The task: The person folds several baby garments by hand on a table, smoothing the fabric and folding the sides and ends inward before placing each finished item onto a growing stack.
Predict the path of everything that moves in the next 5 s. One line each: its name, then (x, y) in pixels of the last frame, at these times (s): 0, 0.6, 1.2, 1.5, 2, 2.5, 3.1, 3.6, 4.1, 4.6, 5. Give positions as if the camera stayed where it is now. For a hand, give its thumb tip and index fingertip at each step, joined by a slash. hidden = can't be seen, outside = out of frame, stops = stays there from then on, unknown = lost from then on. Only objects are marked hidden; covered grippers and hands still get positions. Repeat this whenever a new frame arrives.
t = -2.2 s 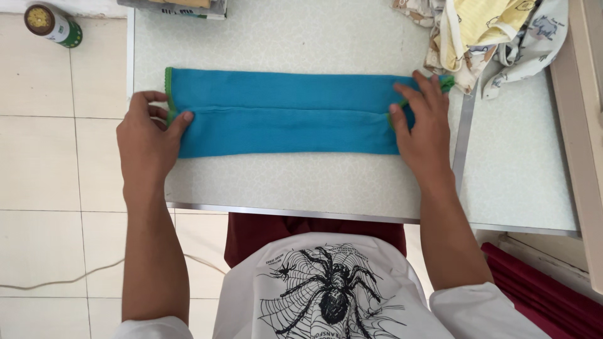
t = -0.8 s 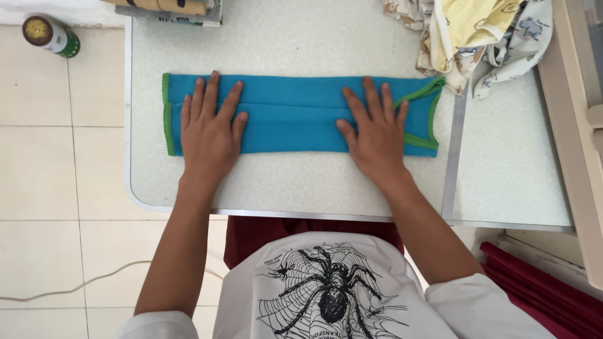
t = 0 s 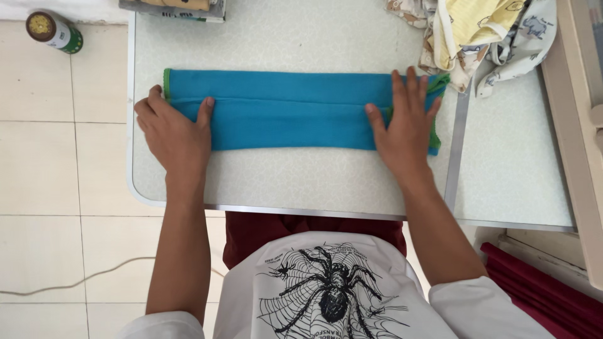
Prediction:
blue baby tank top with green trim: (300, 109) (300, 108) (338, 107) (334, 107) (367, 110) (383, 114) (393, 121) (380, 126) stops
left hand: (210, 103)/(154, 88) (206, 101)/(169, 93) (285, 129)/(268, 80) (286, 141)/(285, 88) (317, 149)/(329, 100) (320, 134)/(333, 95) (411, 106)/(421, 80) (447, 90)/(442, 81) (456, 96)/(447, 86) (449, 88)/(443, 88) (447, 84)/(445, 79)
right hand: (368, 105)/(398, 73) (262, 161)/(260, 120) (292, 123)/(291, 87) (346, 113)/(340, 100) (423, 102)/(411, 94) (442, 115)/(440, 95) (441, 128)/(467, 95) (433, 135)/(459, 97) (446, 119)/(455, 100) (449, 117)/(456, 100) (423, 161)/(443, 140)

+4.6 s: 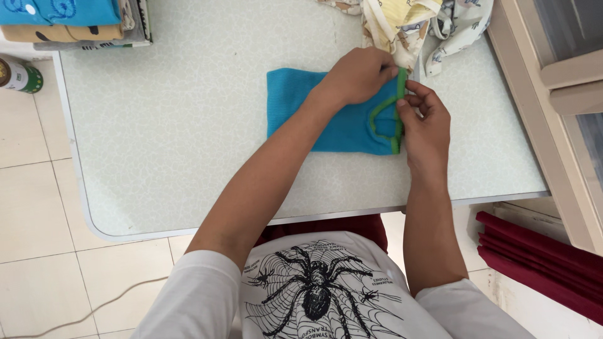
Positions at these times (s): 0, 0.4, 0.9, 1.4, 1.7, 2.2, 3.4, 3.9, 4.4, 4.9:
blue baby tank top with green trim: (341, 119) (342, 117) (341, 116) (333, 110) (333, 110) (333, 110) (333, 110) (333, 110) (333, 110) (332, 104)
left hand: (395, 71)/(391, 72) (394, 68)/(391, 63) (395, 69)/(393, 55) (295, 72)/(280, 66) (298, 100)/(288, 67) (269, 144)/(290, 106) (409, 262)/(465, 270) (437, 297)/(478, 296) (435, 300)/(451, 292) (378, 157)/(384, 137)
right hand: (399, 101)/(405, 82) (378, 151)/(396, 127) (383, 132)/(400, 115) (343, 96)/(350, 70) (344, 95)/(349, 68) (345, 95)/(353, 67) (322, 105)/(325, 73) (322, 105)/(327, 75) (321, 106)/(327, 75) (409, 68)/(419, 58)

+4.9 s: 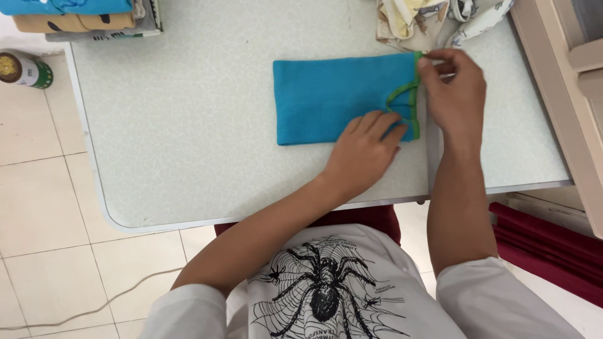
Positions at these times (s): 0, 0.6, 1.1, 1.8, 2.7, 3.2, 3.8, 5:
blue baby tank top with green trim: (345, 98) (349, 100) (350, 99) (357, 128) (305, 96) (291, 85) (289, 90) (224, 38)
left hand: (394, 150)/(401, 129) (398, 136)/(411, 113) (398, 138)/(411, 115) (284, 85)/(312, 74) (270, 55)/(262, 43) (246, 46)/(243, 33) (251, 77)/(265, 52) (150, 13)/outside
right hand: (426, 58)/(435, 48) (406, 70)/(424, 58) (412, 71)/(423, 46) (409, 99)/(407, 71) (314, 65)/(324, 51) (319, 23)/(300, 24) (305, 32)/(291, 30) (232, 22)/outside

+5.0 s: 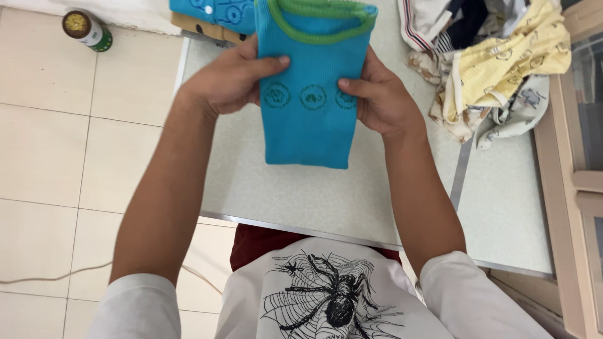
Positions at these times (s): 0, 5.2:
blue baby tank top with green trim: (311, 83) outside
left hand: (285, 59)/(290, 30) outside

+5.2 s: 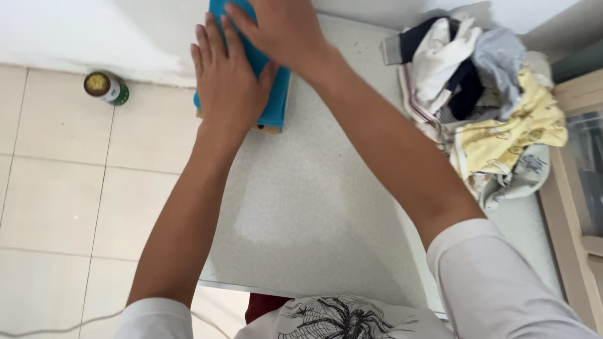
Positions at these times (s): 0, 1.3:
left hand: (276, 64)/(224, 19) (346, 187)/(347, 164)

